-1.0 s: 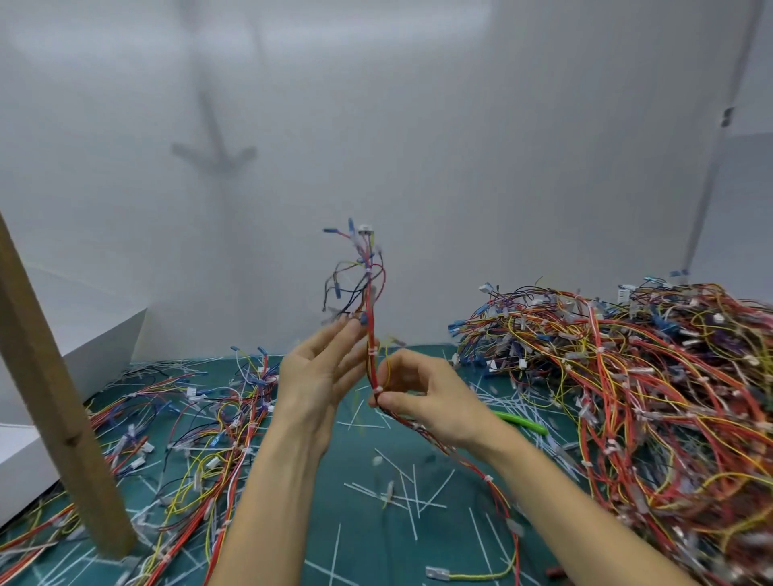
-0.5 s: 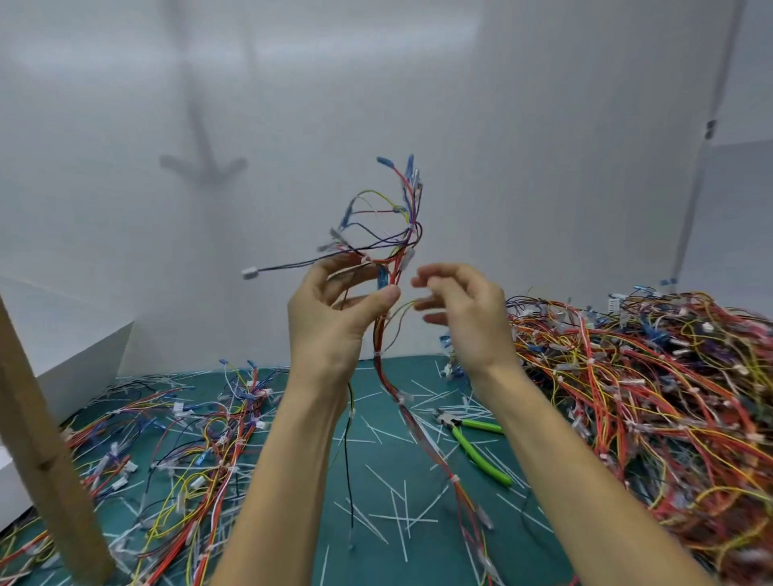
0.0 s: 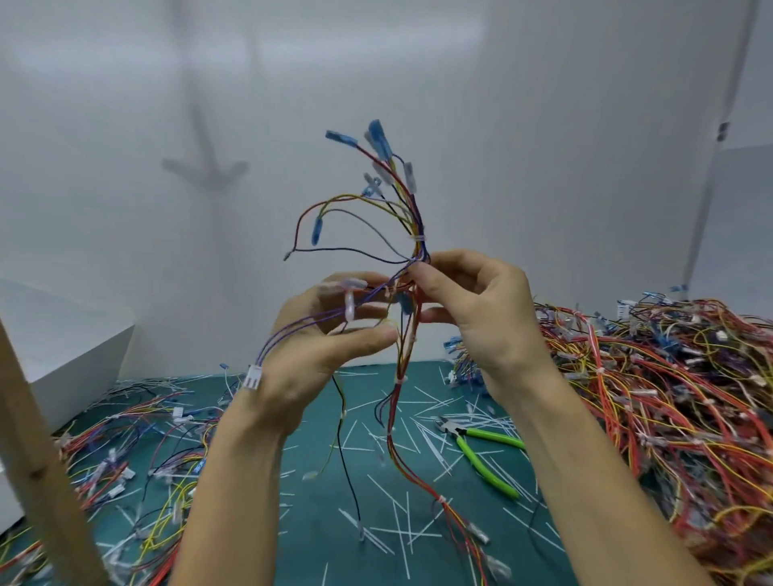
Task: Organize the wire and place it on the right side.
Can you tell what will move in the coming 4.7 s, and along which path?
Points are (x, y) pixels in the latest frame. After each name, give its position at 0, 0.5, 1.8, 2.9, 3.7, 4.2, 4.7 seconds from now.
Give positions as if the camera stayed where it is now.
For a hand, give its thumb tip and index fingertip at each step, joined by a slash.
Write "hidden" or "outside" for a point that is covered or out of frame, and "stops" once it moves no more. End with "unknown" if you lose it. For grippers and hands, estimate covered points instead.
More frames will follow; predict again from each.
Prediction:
multicolored wire harness: (402, 360) (418, 352) (427, 351) (374, 363) (375, 356) (386, 353) (388, 355)
left hand: (397, 335)/(384, 285) (353, 369)/(355, 375) (351, 364)/(360, 354) (372, 301)/(369, 290) (344, 298)/(337, 265) (347, 341)/(364, 345) (391, 344)/(397, 332)
right hand: (415, 266)/(412, 264) (451, 248)/(448, 247) (462, 247)/(465, 248) (379, 293)/(378, 275) (384, 307)/(372, 304) (411, 287)/(400, 280) (411, 285)/(402, 283)

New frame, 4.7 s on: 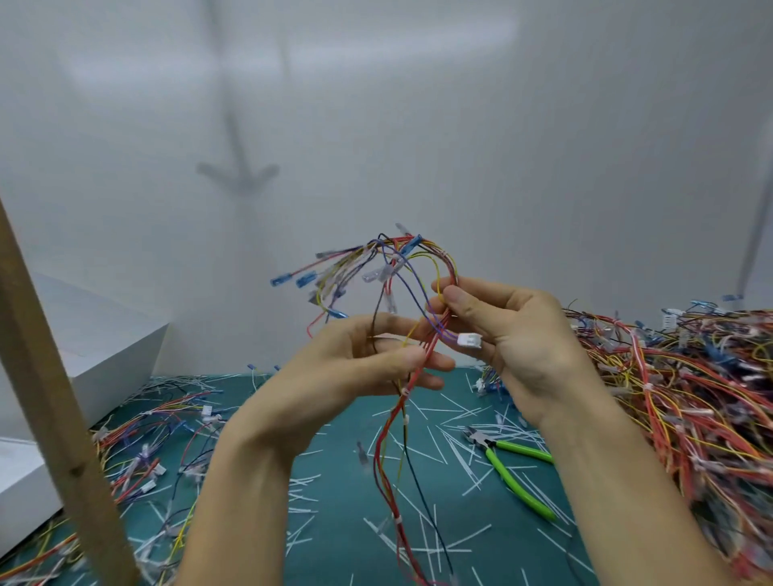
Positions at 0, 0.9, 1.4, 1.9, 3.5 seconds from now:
multicolored wire harness: (420, 365) (351, 302) (366, 273) (385, 311) hidden
left hand: (424, 354)/(429, 340) (333, 270)/(333, 254) (322, 271)/(354, 277) (343, 304)/(367, 295) (569, 328)/(586, 334)
right hand: (445, 291)/(436, 289) (390, 386)/(383, 391) (432, 314)/(407, 318) (460, 345)/(431, 347) (566, 310)/(565, 310)

